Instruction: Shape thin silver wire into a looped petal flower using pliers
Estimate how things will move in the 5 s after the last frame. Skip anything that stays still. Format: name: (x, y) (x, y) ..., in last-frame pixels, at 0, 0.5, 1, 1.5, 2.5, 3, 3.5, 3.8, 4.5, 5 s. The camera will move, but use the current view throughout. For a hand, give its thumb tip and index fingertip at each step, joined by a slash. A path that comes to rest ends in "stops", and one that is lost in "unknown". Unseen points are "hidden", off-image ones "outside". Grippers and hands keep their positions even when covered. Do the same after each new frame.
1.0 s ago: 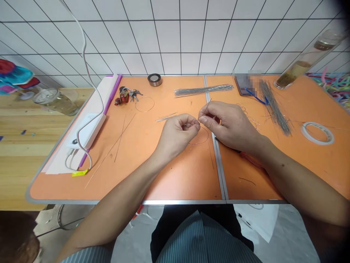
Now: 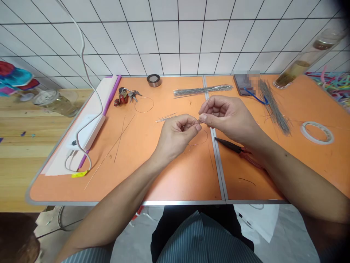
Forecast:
left hand: (204, 127)/(198, 131) (204, 127)/(198, 131) (205, 129)/(201, 132) (203, 128)/(198, 131) (200, 128)/(197, 133) (200, 126)/(196, 131) (197, 123)/(194, 128) (197, 123)/(194, 129) (196, 122)/(193, 127) (197, 119)/(193, 127)
right hand: (196, 118)/(204, 117) (197, 117)/(203, 115) (197, 117)/(203, 116) (201, 107)/(205, 105) (207, 115)/(201, 122) (208, 112)/(203, 121) (205, 113)/(200, 118) (206, 112)/(201, 117) (204, 114)/(200, 123) (197, 116)/(198, 120)

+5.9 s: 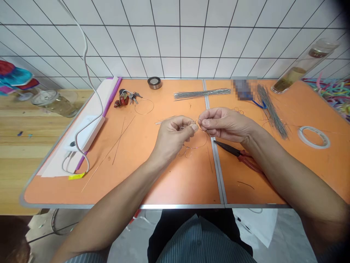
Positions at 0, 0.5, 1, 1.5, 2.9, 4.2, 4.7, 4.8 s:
right hand: (202, 124)/(201, 123) (198, 125)/(201, 123) (196, 124)/(200, 122) stops

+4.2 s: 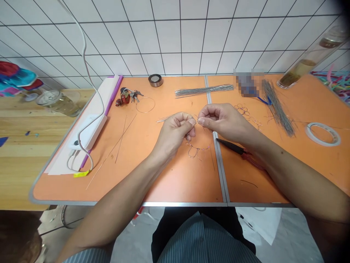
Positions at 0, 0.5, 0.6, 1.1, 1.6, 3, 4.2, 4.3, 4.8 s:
right hand: (196, 121)/(202, 124) (196, 123)/(202, 123) (197, 122)/(202, 122) (196, 121)/(201, 122) (192, 126)/(200, 127) (194, 131)/(200, 129) (195, 126)/(199, 128) (195, 126)/(199, 128) (199, 123)/(201, 125)

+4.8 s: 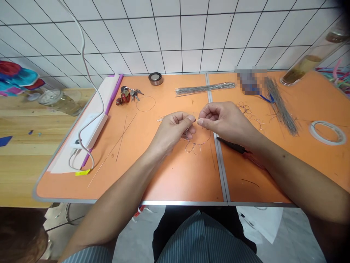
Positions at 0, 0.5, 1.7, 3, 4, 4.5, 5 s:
silver wire ring with petal loops: (196, 134) (196, 134) (194, 140) (192, 136) (194, 139) (196, 142) (191, 135)
left hand: (200, 115)/(194, 125) (196, 121)/(193, 124) (203, 115)/(193, 127) (198, 110)/(186, 120) (204, 120)/(189, 128) (211, 130)/(196, 133) (202, 117)/(191, 125)
right hand: (199, 122)/(202, 123) (199, 121)/(202, 123) (197, 125)/(198, 125) (196, 125)/(196, 127) (198, 129)/(201, 129) (202, 126)/(204, 125) (194, 123)/(197, 119)

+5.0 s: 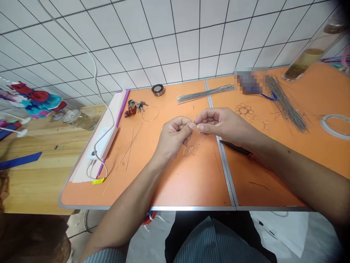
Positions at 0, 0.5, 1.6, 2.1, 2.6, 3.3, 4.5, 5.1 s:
left hand: (200, 123)/(191, 131) (198, 121)/(190, 131) (194, 124)/(188, 131) (191, 122)/(189, 129) (191, 126)/(186, 135) (198, 121)/(192, 132) (195, 127)/(194, 129) (196, 126)/(191, 129)
right hand: (193, 129)/(196, 125) (192, 130)/(196, 127) (197, 125)/(194, 131) (197, 126)/(196, 130) (196, 129)/(197, 134) (192, 131)/(197, 133) (198, 125)/(200, 128) (201, 123)/(201, 123)

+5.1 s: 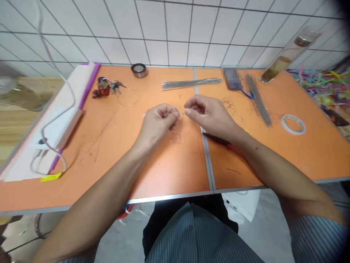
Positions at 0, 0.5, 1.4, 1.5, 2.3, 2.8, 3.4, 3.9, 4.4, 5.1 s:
silver wire ring with petal loops: (178, 128) (181, 127) (191, 159) (191, 173) (196, 233) (192, 235) (180, 202) (180, 149) (180, 134) (172, 128)
red-handled pliers: (230, 144) (230, 144) (231, 143) (230, 142) (288, 212) (288, 212) (288, 212) (229, 144) (233, 132) (201, 118)
left hand: (184, 113)/(178, 117) (181, 114)/(177, 117) (209, 141)/(188, 130) (211, 161)/(188, 141) (220, 246)/(186, 205) (211, 251)/(183, 205) (183, 188)/(168, 170) (183, 131)/(176, 132) (180, 116)/(174, 119) (167, 104)/(161, 108)
right hand: (188, 111)/(188, 112) (248, 133)/(247, 136) (240, 151)/(247, 144) (239, 151)/(245, 144) (228, 221)/(221, 205) (221, 219)/(217, 209) (205, 195)/(202, 185) (234, 157)/(240, 149) (236, 141)/(228, 145) (201, 125)/(200, 131)

